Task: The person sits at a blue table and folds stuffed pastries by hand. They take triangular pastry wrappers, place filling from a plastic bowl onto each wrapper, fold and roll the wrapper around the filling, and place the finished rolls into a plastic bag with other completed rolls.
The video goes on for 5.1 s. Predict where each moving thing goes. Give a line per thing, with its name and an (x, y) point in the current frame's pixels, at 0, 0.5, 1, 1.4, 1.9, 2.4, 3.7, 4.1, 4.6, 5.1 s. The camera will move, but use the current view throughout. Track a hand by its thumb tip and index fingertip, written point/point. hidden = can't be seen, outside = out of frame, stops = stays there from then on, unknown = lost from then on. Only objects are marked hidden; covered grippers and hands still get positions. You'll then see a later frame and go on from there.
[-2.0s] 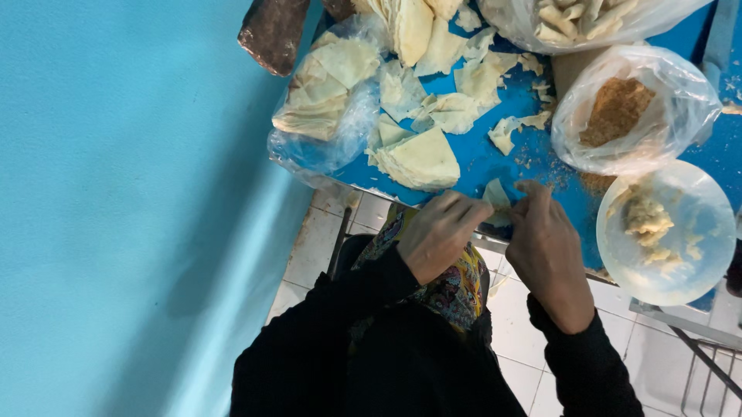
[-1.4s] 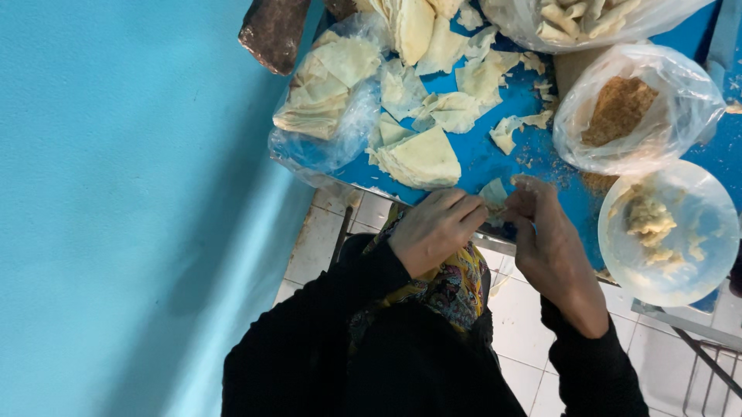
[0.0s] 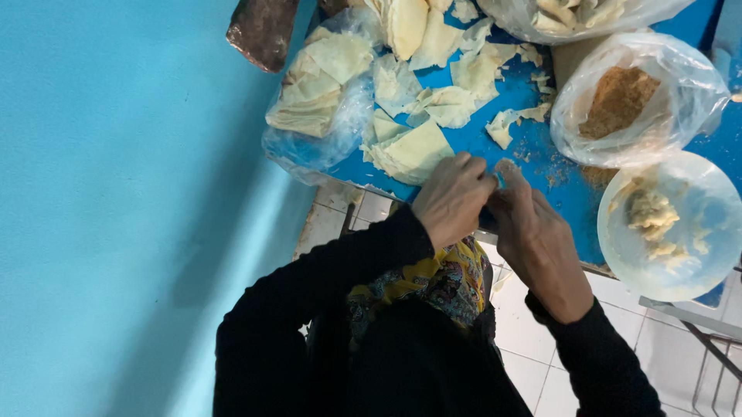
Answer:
pale pastry wrapper: (496, 188) (472, 195) (472, 234) (458, 272) (442, 308) (385, 324) hidden hidden hidden hidden
thin triangular pastry wrapper: hidden hidden hidden hidden hidden hidden (345, 215) (389, 205) (401, 256) (441, 241)
left hand: (470, 201)/(481, 191) (455, 212)/(457, 203) (450, 240)/(459, 226) (437, 278)/(441, 267) (427, 318)/(425, 295) (327, 306)/(322, 284) (264, 292)/(267, 284) (282, 301)/(277, 289) (314, 323)/(321, 316) (353, 332)/(360, 318)
right hand: (496, 209)/(506, 166) (478, 211)/(486, 175) (477, 246)/(482, 216) (464, 285)/(467, 260) (453, 329)/(454, 305) (392, 325)/(393, 295) (298, 267)/(305, 235) (345, 268)/(357, 234) (350, 329)/(353, 287) (419, 291)/(432, 262)

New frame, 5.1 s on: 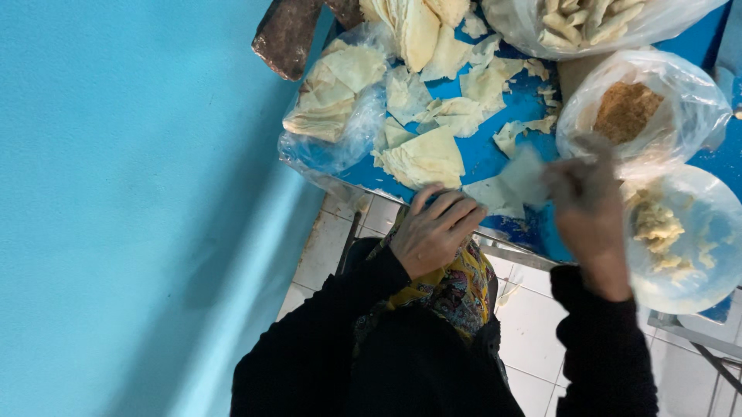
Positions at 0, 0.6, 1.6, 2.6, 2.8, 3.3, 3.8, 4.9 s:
thin triangular pastry wrapper: (524, 176) (491, 196) (511, 212) (511, 212) (511, 212) (510, 221) (500, 221) (501, 221)
left hand: (471, 226)/(482, 208) (474, 228)/(479, 212) (496, 226)/(504, 212) (664, 271)/(648, 254) (672, 286)/(653, 268) (494, 261)/(509, 242) (468, 247)/(476, 226) (464, 250)/(472, 232)
right hand: (554, 172)/(576, 136) (509, 227)/(517, 200) (644, 246)/(644, 221) (706, 283)/(685, 257) (727, 295)/(697, 268) (570, 245)/(535, 209) (548, 221)/(517, 193) (554, 212)/(521, 185)

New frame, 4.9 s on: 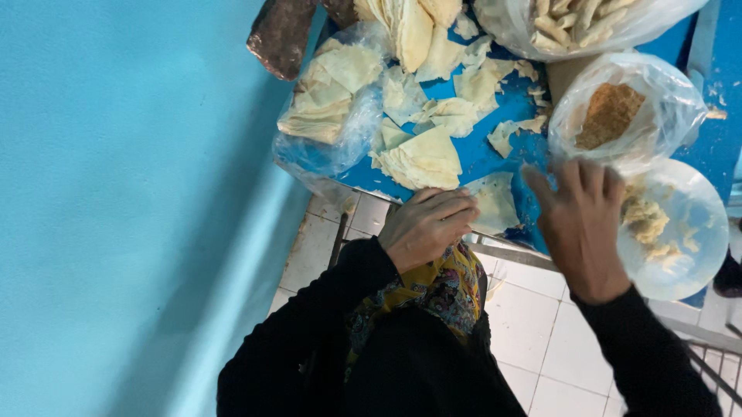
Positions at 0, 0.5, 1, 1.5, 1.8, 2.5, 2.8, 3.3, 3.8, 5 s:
thin triangular pastry wrapper: (493, 206) (493, 208) (498, 211) (492, 208) (496, 209) (504, 208) (508, 208) stops
left hand: (467, 231)/(474, 213) (469, 233)/(477, 216) (468, 231)/(483, 221) (454, 229)/(466, 219) (464, 229)/(471, 220) (494, 218)/(490, 208) (504, 216)/(497, 214) (505, 234)/(521, 216) (502, 221)/(518, 209) (512, 223)/(524, 211)
right hand: (550, 191)/(519, 167) (533, 200)/(517, 166) (638, 135)/(632, 130) (571, 125)/(593, 101) (577, 156)/(603, 143) (548, 234)/(555, 222) (554, 231)/(561, 221) (565, 235)/(577, 218) (548, 235)/(562, 216) (533, 238)/(546, 219)

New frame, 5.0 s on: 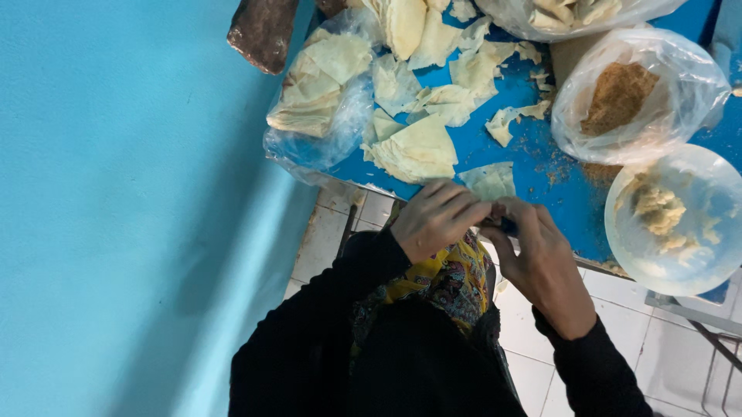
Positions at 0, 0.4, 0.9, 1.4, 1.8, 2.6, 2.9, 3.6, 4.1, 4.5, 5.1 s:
thin triangular pastry wrapper: (492, 200) (496, 203) (503, 205) (509, 196) (510, 206) (514, 194) (514, 202) (514, 197) stops
left hand: (475, 214)/(485, 201) (449, 206)/(474, 185) (478, 223)/(491, 206) (494, 229)/(501, 213) (485, 217)/(492, 210) (484, 207)/(495, 199) (488, 205)/(496, 193) (487, 206)/(495, 201) (483, 213)/(498, 202) (489, 206)/(495, 193) (491, 209)/(498, 193)
right hand: (489, 230)/(501, 210) (508, 217)/(521, 199) (509, 224)/(520, 213) (520, 210)/(532, 180) (516, 229)/(528, 206) (521, 213)/(530, 186) (529, 217)/(528, 184) (529, 209)/(538, 190) (527, 209)/(539, 190) (534, 217)/(537, 192) (535, 206)/(544, 188)

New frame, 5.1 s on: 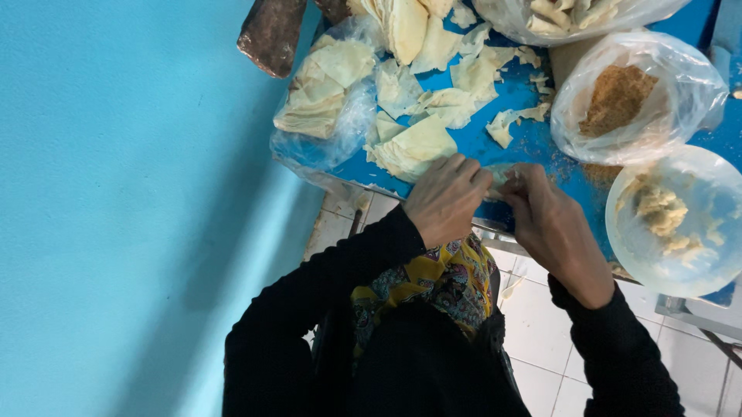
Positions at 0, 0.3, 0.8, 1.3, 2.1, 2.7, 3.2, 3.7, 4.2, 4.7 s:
thin triangular pastry wrapper: (496, 185) (497, 188) (497, 197) (501, 207) (509, 208) (513, 207) (510, 209) (516, 210) (517, 200) (510, 189)
left hand: (472, 200)/(478, 184) (471, 205)/(478, 183) (459, 210)/(472, 183) (470, 196)/(482, 188) (490, 218)/(490, 213) (489, 221)/(495, 208) (490, 222)/(494, 209) (495, 230)/(484, 221) (504, 219)/(502, 171) (496, 222)/(501, 178)
right hand: (509, 195)/(517, 177) (514, 201)/(521, 184) (513, 212)/(519, 196) (519, 221)/(524, 205) (522, 224)/(531, 201) (525, 226)/(532, 201) (519, 226)/(531, 195) (540, 224)/(537, 200) (555, 218)/(548, 185) (543, 216)/(532, 188)

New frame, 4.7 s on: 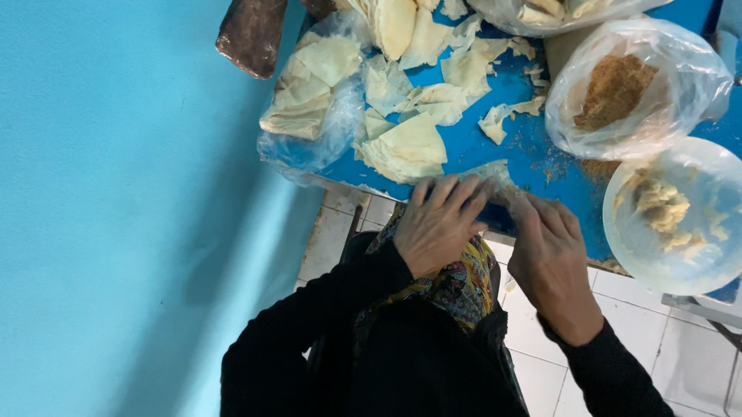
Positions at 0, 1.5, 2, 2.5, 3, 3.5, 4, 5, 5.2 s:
thin triangular pastry wrapper: (493, 175) (477, 178) (467, 184) (455, 188) (481, 190) (480, 182) (482, 176) (498, 171) (500, 167)
left hand: (483, 229)/(487, 181) (459, 170)/(452, 166) (447, 178)/(442, 170) (438, 182)/(444, 171) (450, 195)/(463, 174) (450, 201)/(468, 189) (462, 187)/(469, 179) (476, 176)/(483, 168) (475, 173)/(477, 165)
right hand: (533, 222)/(519, 192) (612, 113)/(628, 85) (558, 94)/(597, 36) (463, 190)/(469, 176) (504, 210)/(509, 196) (496, 202)/(503, 175) (478, 194)/(486, 158) (497, 184)/(511, 146) (501, 177)/(511, 141)

